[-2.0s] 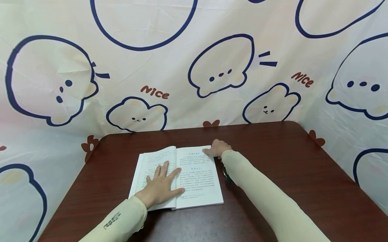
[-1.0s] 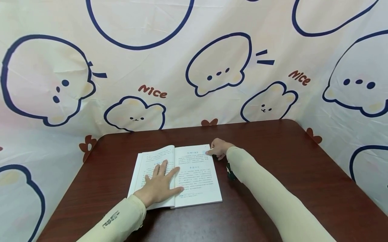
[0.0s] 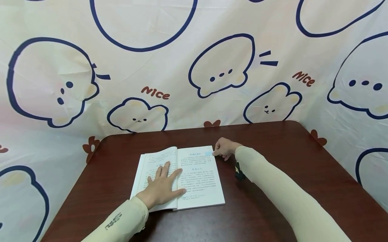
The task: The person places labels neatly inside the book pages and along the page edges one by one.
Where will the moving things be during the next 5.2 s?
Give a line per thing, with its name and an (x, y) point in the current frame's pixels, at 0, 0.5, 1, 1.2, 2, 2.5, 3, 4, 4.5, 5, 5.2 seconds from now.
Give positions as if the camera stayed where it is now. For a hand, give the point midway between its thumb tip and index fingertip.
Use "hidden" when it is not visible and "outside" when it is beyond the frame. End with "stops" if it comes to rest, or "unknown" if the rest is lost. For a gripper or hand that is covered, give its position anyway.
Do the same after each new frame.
right hand: (211, 155) (218, 151) (220, 147) (221, 148) (227, 158) (234, 160) (238, 163) (244, 171) stops

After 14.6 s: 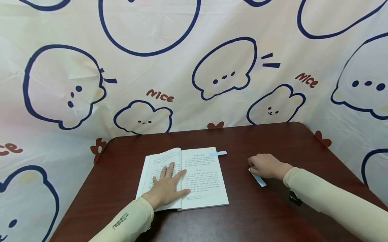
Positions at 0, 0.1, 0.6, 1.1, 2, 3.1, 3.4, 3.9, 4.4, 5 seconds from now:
light blue sticky label: hidden hidden (256, 164) (253, 164) hidden (249, 157) (247, 159) (246, 159) (245, 158) (245, 161)
right hand: (248, 170) (248, 170) (248, 169) (250, 168) (249, 165) (243, 161) (242, 161) (241, 160) (240, 161) (241, 164)

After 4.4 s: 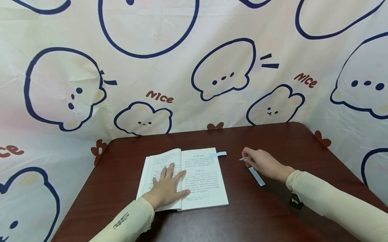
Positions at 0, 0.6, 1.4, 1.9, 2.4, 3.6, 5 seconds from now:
light blue sticky label: (245, 159) (245, 162) (241, 165) (239, 162) (234, 165) (226, 169) (217, 171)
right hand: (240, 161) (241, 164) (238, 165) (236, 163) (231, 165) (222, 173) (212, 175)

